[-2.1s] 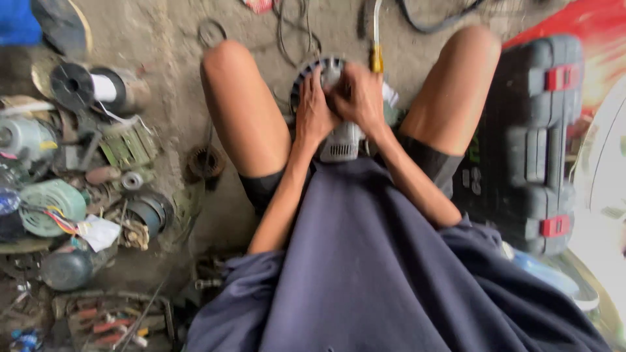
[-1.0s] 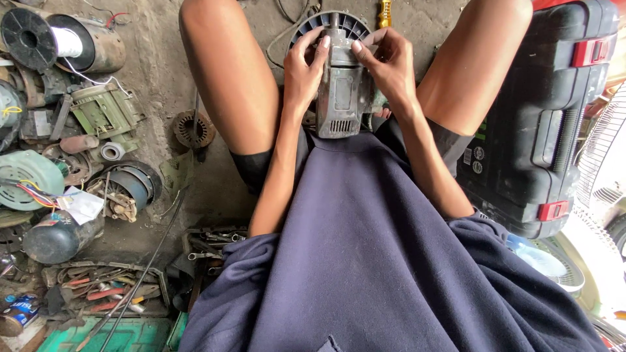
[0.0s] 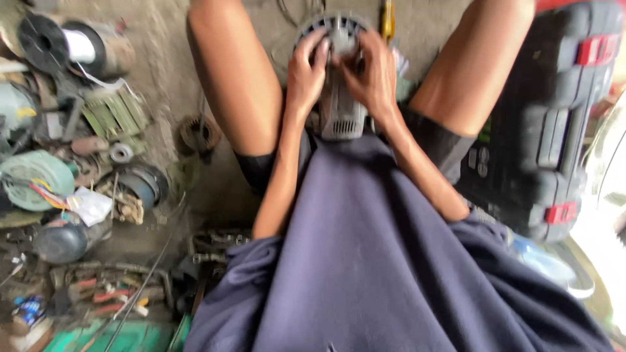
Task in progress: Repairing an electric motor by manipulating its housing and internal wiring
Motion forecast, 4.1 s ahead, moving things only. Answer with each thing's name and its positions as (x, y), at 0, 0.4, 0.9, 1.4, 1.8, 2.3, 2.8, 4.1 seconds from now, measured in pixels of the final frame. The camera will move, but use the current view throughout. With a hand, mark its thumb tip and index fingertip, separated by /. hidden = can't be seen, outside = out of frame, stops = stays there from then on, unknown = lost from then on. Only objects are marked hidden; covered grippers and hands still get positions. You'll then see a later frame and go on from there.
right hand: (335, 53)/(354, 56) (334, 44)/(358, 51) (342, 52)/(367, 51) (347, 55)/(369, 60) (347, 45)/(370, 55) (351, 52)/(374, 59) (354, 56)/(374, 62) (356, 62)/(377, 69)

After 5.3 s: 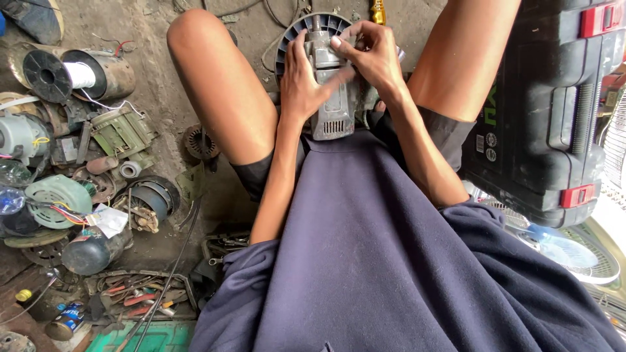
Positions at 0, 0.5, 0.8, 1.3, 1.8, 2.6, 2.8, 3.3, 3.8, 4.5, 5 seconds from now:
left hand: (353, 72)/(302, 31) (353, 68)/(297, 28) (333, 54)/(325, 40) (335, 59)/(324, 41) (331, 58)/(324, 48) (328, 47)/(328, 46) (329, 47)/(328, 46) (319, 43)/(326, 49) (304, 38)/(322, 50) (303, 40)/(320, 54) (305, 40)/(321, 56)
right hand: (333, 44)/(340, 44) (341, 22)/(345, 21) (336, 48)/(341, 44) (334, 51)/(337, 40) (330, 54)/(330, 42) (331, 44)/(334, 40) (329, 42)/(335, 40) (329, 43)/(334, 37) (338, 31)/(348, 25) (348, 23)/(350, 7) (347, 19)/(350, 18)

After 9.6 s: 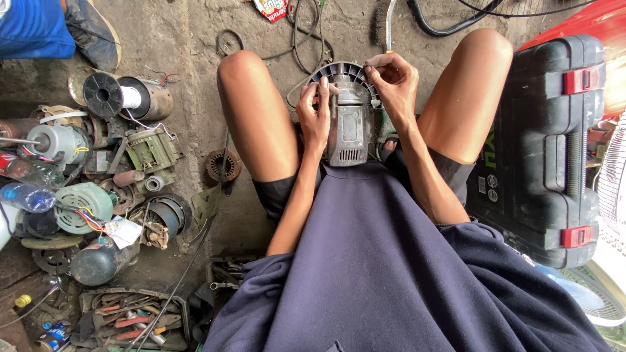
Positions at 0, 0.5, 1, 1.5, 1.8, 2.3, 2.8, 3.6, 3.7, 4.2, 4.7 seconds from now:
right hand: (364, 70)/(368, 64) (368, 73)/(372, 67) (364, 72)/(366, 67) (364, 69)/(367, 63) (364, 69)/(368, 62) (365, 68)/(370, 63) (354, 77)/(356, 72) (347, 94)/(348, 81) (347, 92)/(347, 81) (357, 86)/(354, 83) (353, 89)/(354, 86)

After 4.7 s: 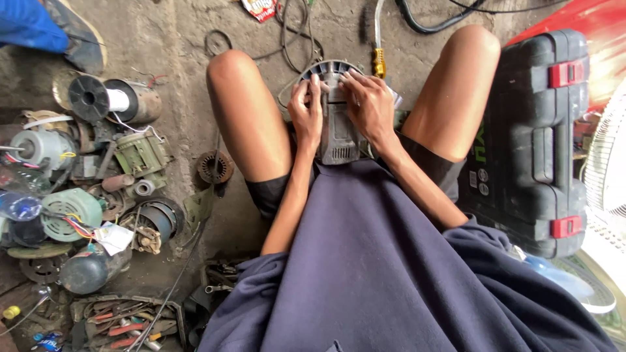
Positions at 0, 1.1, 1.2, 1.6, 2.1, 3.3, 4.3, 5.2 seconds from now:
right hand: (344, 85)/(344, 82) (347, 90)/(344, 82) (341, 90)/(339, 82) (348, 89)/(345, 77) (345, 99)/(342, 90) (340, 86)/(341, 81) (350, 98)/(345, 87) (344, 83)/(347, 81)

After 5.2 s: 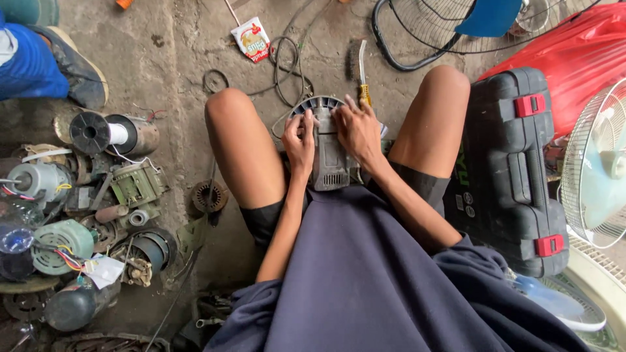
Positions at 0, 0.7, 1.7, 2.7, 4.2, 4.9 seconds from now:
right hand: (336, 114)/(339, 112) (336, 126)/(332, 116) (336, 125)/(334, 114) (337, 133)/(330, 116) (339, 128)/(332, 108) (340, 128)/(332, 110)

